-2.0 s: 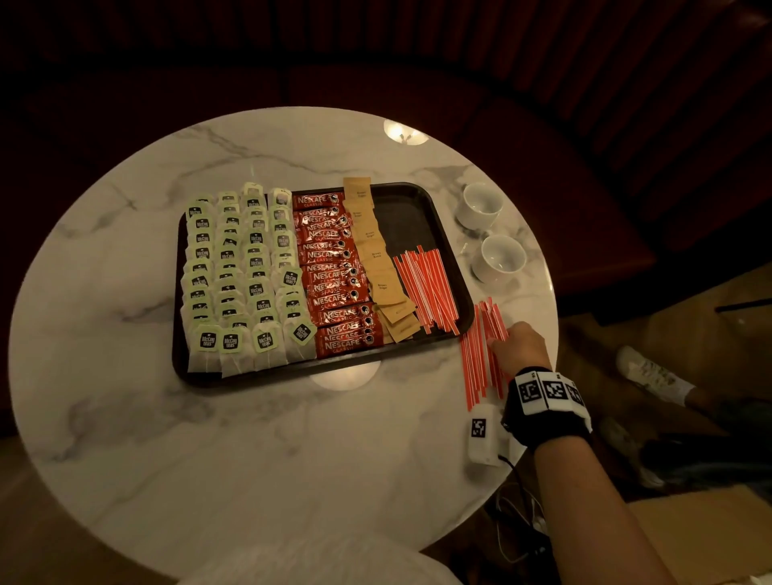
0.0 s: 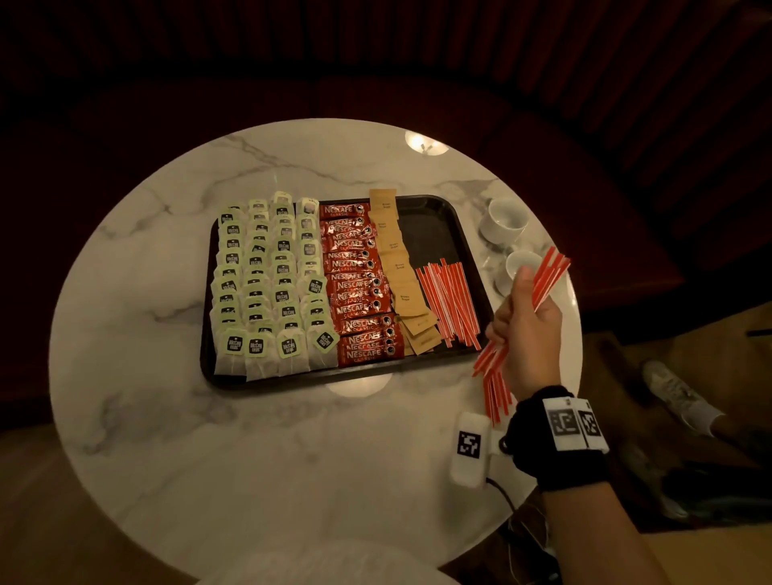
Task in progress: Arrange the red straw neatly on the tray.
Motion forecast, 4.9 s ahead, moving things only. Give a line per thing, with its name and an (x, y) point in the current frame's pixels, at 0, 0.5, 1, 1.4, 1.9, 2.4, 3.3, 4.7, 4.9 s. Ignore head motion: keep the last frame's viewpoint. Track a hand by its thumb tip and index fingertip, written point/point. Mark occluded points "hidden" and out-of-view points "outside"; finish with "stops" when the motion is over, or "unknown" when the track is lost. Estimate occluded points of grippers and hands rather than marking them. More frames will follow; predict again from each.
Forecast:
bunch of red straws: hidden (445, 309) (414, 316) (406, 340) (410, 354) (411, 328) hidden (455, 299) (455, 299)

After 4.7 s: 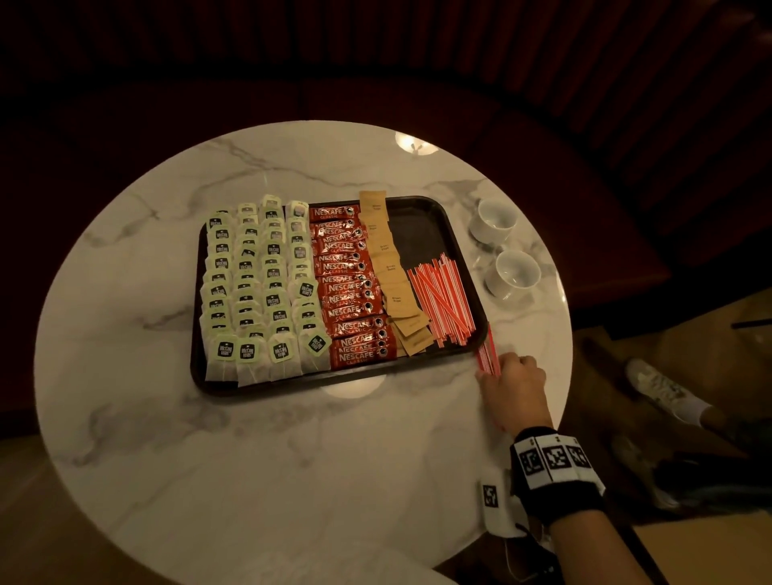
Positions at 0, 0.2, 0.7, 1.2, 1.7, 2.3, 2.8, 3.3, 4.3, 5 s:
dark tray of tea bags and sachets: (335, 293) (335, 293) (335, 293) (335, 293) (335, 293) (335, 293) (335, 293) (335, 293) hidden (320, 286)

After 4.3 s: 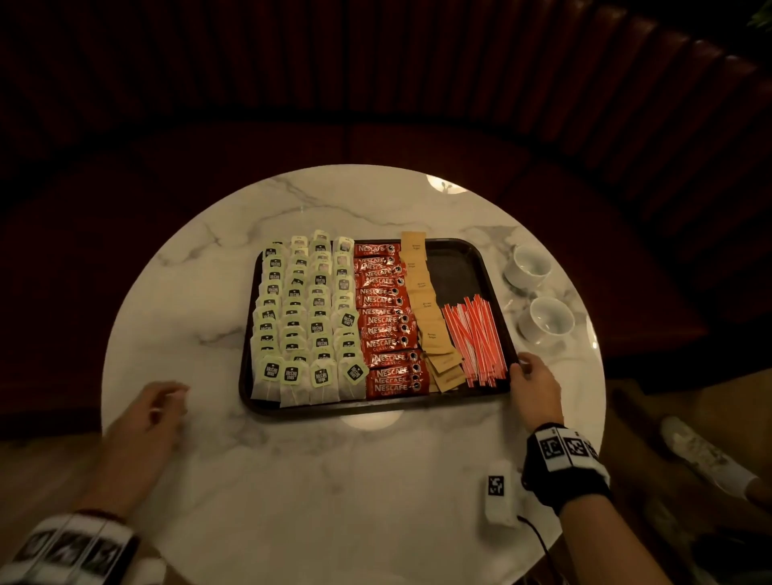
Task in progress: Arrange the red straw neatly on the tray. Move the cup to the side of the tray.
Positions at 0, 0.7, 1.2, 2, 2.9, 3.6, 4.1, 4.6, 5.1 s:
dark tray of tea bags and sachets: hidden (359, 316) (317, 291) stops
small white cup: (528, 268) (528, 268) (528, 268) (528, 268) (531, 262) (493, 235) (456, 229) stops

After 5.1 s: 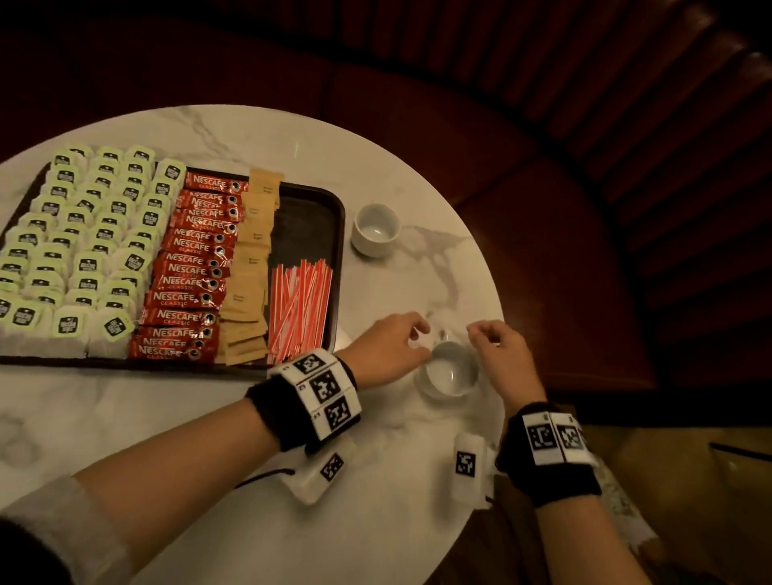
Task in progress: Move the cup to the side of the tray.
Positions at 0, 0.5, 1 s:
small white cup: (449, 370) (438, 361) (379, 293)
left hand: (432, 351)/(429, 326) (423, 383)/(423, 336) (375, 317)/(368, 274)
right hand: (471, 330)/(464, 329) (460, 347)/(447, 344) (405, 283)/(393, 287)

